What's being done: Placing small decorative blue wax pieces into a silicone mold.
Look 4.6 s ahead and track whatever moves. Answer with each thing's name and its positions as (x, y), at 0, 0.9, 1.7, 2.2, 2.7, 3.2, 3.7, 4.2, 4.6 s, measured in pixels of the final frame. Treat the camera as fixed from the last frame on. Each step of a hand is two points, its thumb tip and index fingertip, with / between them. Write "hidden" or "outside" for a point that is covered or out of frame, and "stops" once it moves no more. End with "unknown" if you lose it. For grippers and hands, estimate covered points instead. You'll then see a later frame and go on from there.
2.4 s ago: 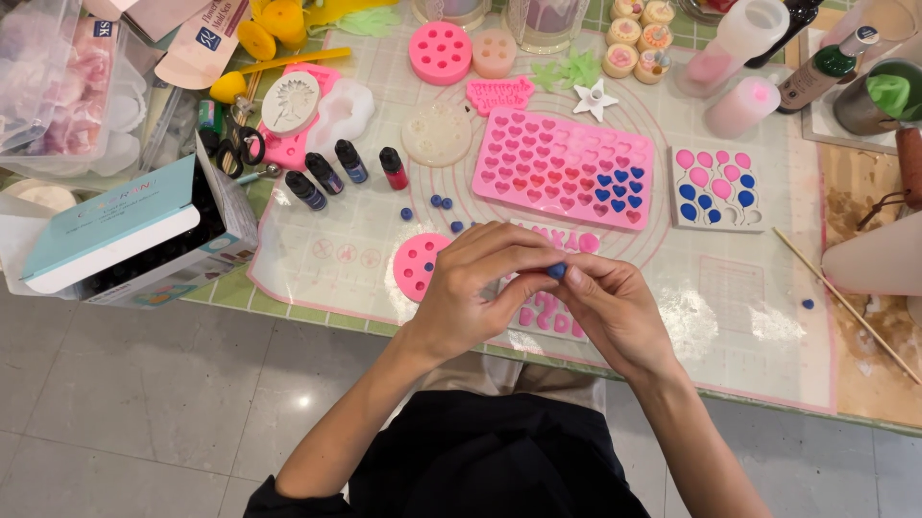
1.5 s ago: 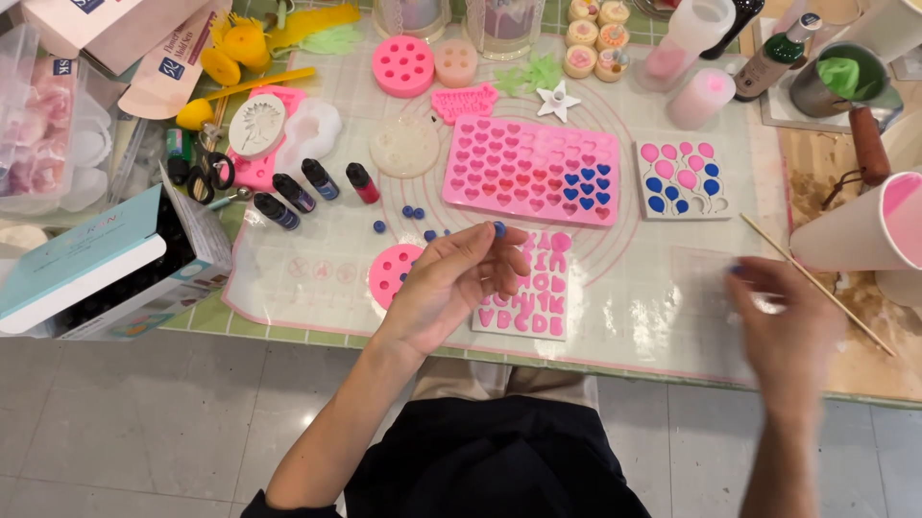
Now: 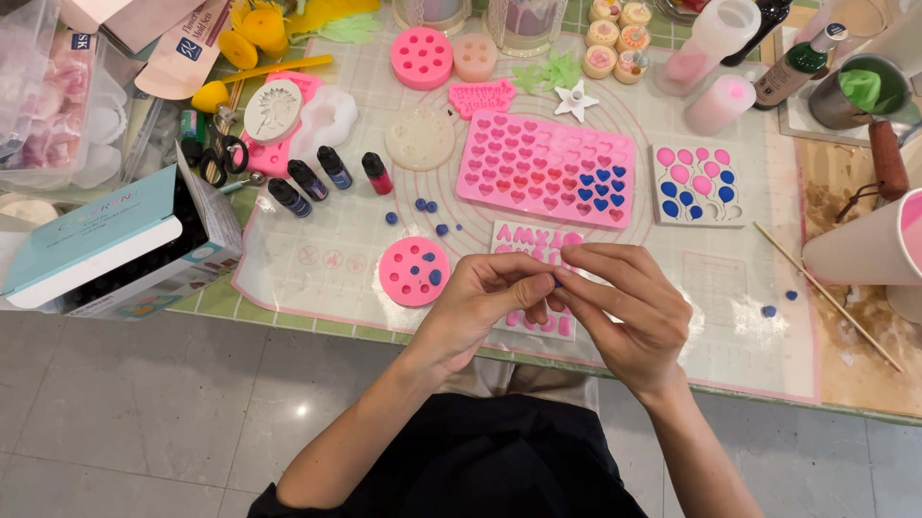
left hand: (543, 282)/(559, 283) (545, 291)/(559, 289) (563, 297)/(563, 269) (554, 290)/(559, 269) (538, 296)/(557, 276) (536, 306)/(548, 284) (541, 293)/(548, 275) (537, 297)/(555, 270) (524, 290)/(544, 267)
right hand: (556, 290)/(563, 266) (558, 293)/(564, 273) (587, 277)/(552, 286) (583, 281)/(548, 289) (580, 288)/(551, 292) (569, 295)/(548, 299) (574, 283)/(538, 289) (574, 281)/(535, 273) (567, 280)/(530, 269)

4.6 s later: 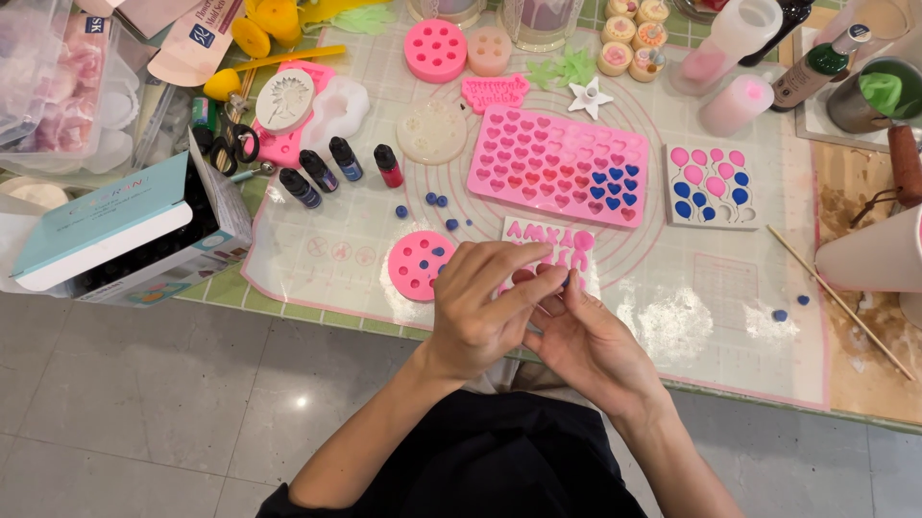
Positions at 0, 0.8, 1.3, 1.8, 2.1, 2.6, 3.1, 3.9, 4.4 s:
small blue wax berry: hidden hidden (555, 272) (551, 278) (545, 284) (542, 276) (540, 278) (539, 286) (384, 223)
left hand: (538, 288)/(560, 266) (530, 282)/(545, 270) (526, 276)/(542, 265) (522, 280)/(541, 272) (515, 279)/(545, 269) (534, 285)/(536, 272) (538, 289)/(550, 262) (537, 295)/(539, 275) (393, 232)/(387, 216)
right hand: (580, 280)/(542, 267) (567, 281)/(533, 283) (560, 280)/(531, 267) (558, 285)/(527, 268) (554, 289)/(531, 275) (549, 284)/(533, 269) (553, 281)/(539, 270) (558, 278)/(533, 285) (590, 274)/(571, 279)

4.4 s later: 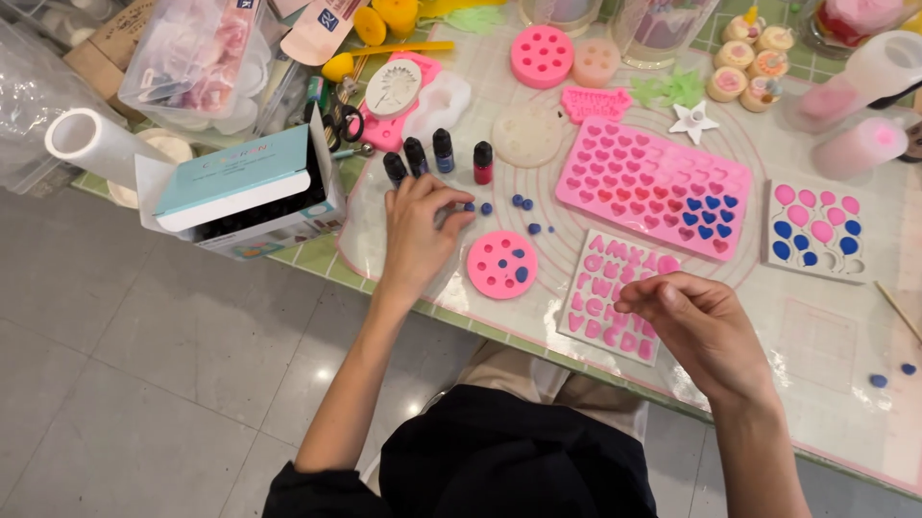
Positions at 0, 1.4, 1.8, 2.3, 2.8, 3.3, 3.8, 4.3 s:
small blue wax berry: (517, 199) (620, 276) (635, 296) (629, 295) (638, 289) (647, 283) (643, 289) (637, 286)
left hand: (471, 219)/(469, 202) (608, 290)/(626, 261) (622, 302)/(640, 280) (624, 305)/(638, 281) (610, 295)/(650, 264) (639, 293)/(657, 259) (636, 301)/(642, 276) (628, 295)/(638, 274)
right hand: (668, 288)/(646, 290) (622, 286)/(610, 269) (635, 297)/(608, 283) (643, 295)/(613, 286) (638, 297)/(622, 280) (651, 286)/(621, 278) (649, 289)/(615, 280) (644, 295)/(617, 277)

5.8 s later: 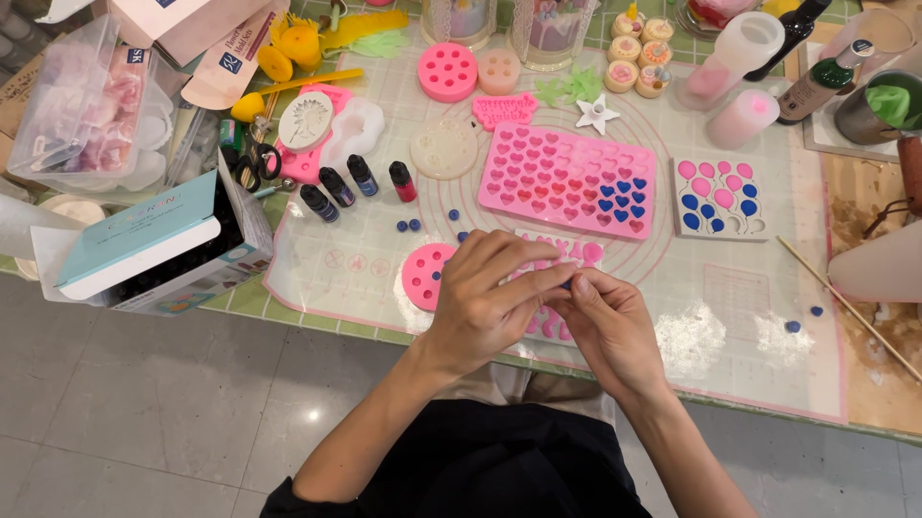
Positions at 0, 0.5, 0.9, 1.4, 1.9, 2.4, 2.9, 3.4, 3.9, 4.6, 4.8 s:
small blue wax berry: (566, 285) (562, 281) (554, 281) (562, 285) (555, 279) (565, 279) (571, 278) (572, 273) (500, 246) (436, 223) (438, 225)
left hand: (548, 287)/(569, 264) (555, 290)/(566, 264) (551, 296)/(556, 275) (555, 297)/(571, 270) (549, 288)/(560, 267) (559, 289)/(569, 268) (565, 288)/(575, 266) (567, 282)/(576, 259) (508, 261)/(500, 241) (439, 233)/(437, 212) (437, 226)/(436, 207)
right hand: (581, 278)/(554, 275) (577, 282)/(554, 274) (568, 290)/(549, 282) (576, 287)/(545, 285) (569, 286)/(548, 278) (578, 285)/(555, 278) (579, 285)/(560, 277) (584, 272)/(543, 279) (578, 272)/(538, 267) (608, 274)/(569, 275) (611, 273)/(571, 275)

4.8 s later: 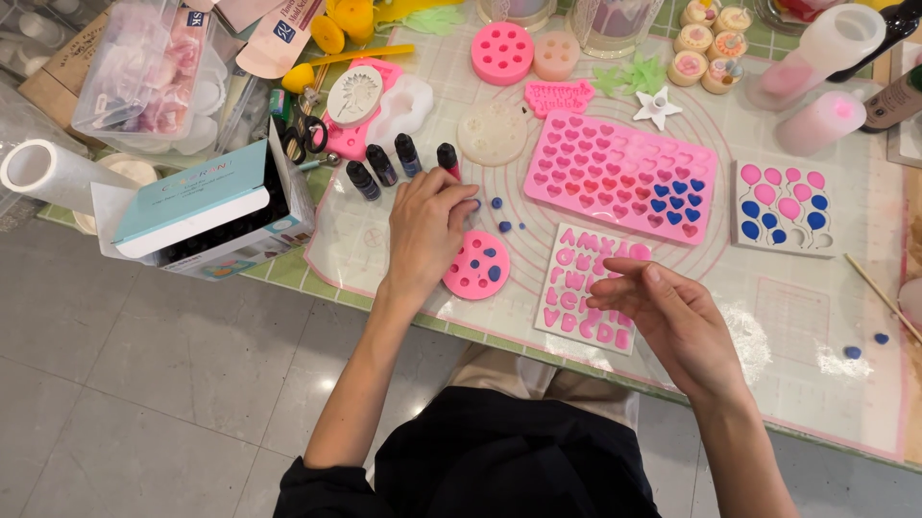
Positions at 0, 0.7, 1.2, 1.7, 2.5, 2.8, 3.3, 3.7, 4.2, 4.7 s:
small blue wax berry: (497, 203) (535, 209) (580, 270) (571, 268) (506, 221) (506, 215) (495, 212) stops
small blue wax berry: (504, 226) (504, 226) (504, 226) (504, 226) hidden hidden (578, 277) (589, 284) stops
left hand: (473, 207)/(474, 188) (533, 221)/(535, 206) (564, 273)/(567, 261) (556, 273)/(557, 259) (505, 230)/(507, 220) (507, 230)/(503, 217) (574, 291)/(583, 264) (577, 289)/(591, 269) (573, 290)/(599, 271) (578, 290)/(599, 267)
right hand: (653, 269)/(609, 268) (602, 255)/(579, 237) (582, 285)/(587, 251) (568, 274)/(581, 255) (631, 267)/(629, 243) (614, 266)/(608, 243) (589, 280)/(565, 268) (599, 286)/(574, 276) (607, 289)/(575, 280) (610, 277)/(572, 281)

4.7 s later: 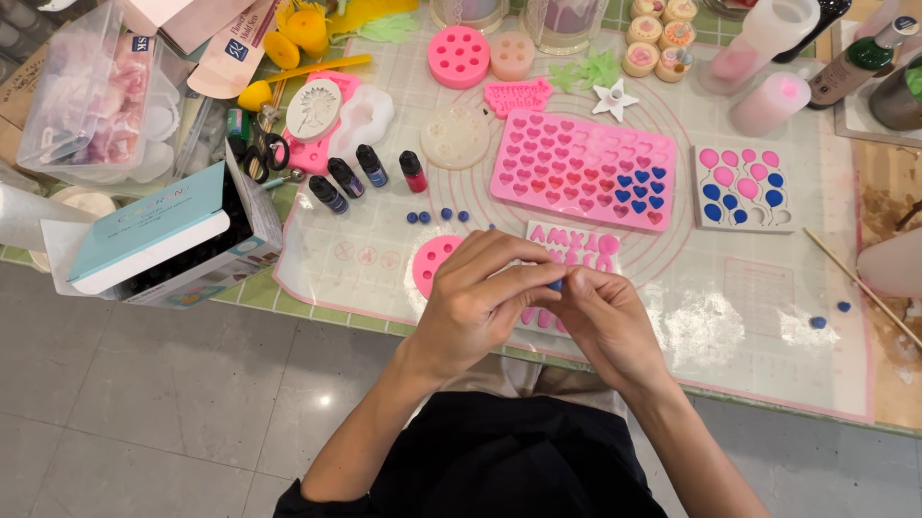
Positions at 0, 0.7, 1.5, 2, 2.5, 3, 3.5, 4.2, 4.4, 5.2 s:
small blue wax berry: (558, 283) (557, 275) (570, 279) (572, 270) (582, 275) (595, 269) (608, 263) (607, 261) (606, 268) (600, 272)
left hand: (546, 290)/(562, 266) (552, 285)/(559, 259) (563, 282)/(572, 265) (567, 278)/(572, 258) (565, 278)/(579, 257) (574, 275)/(596, 252) (603, 279)/(618, 247) (598, 270)/(618, 251) (600, 275)/(619, 253) (591, 278)/(611, 262)
right hand: (578, 274)/(543, 281) (572, 278)/(545, 276) (588, 276)/(553, 276) (591, 269)/(557, 270) (590, 272)/(557, 272) (596, 268)/(569, 263) (616, 267)/(588, 265) (618, 261)/(590, 259) (617, 269)/(592, 270) (610, 272)/(579, 265)

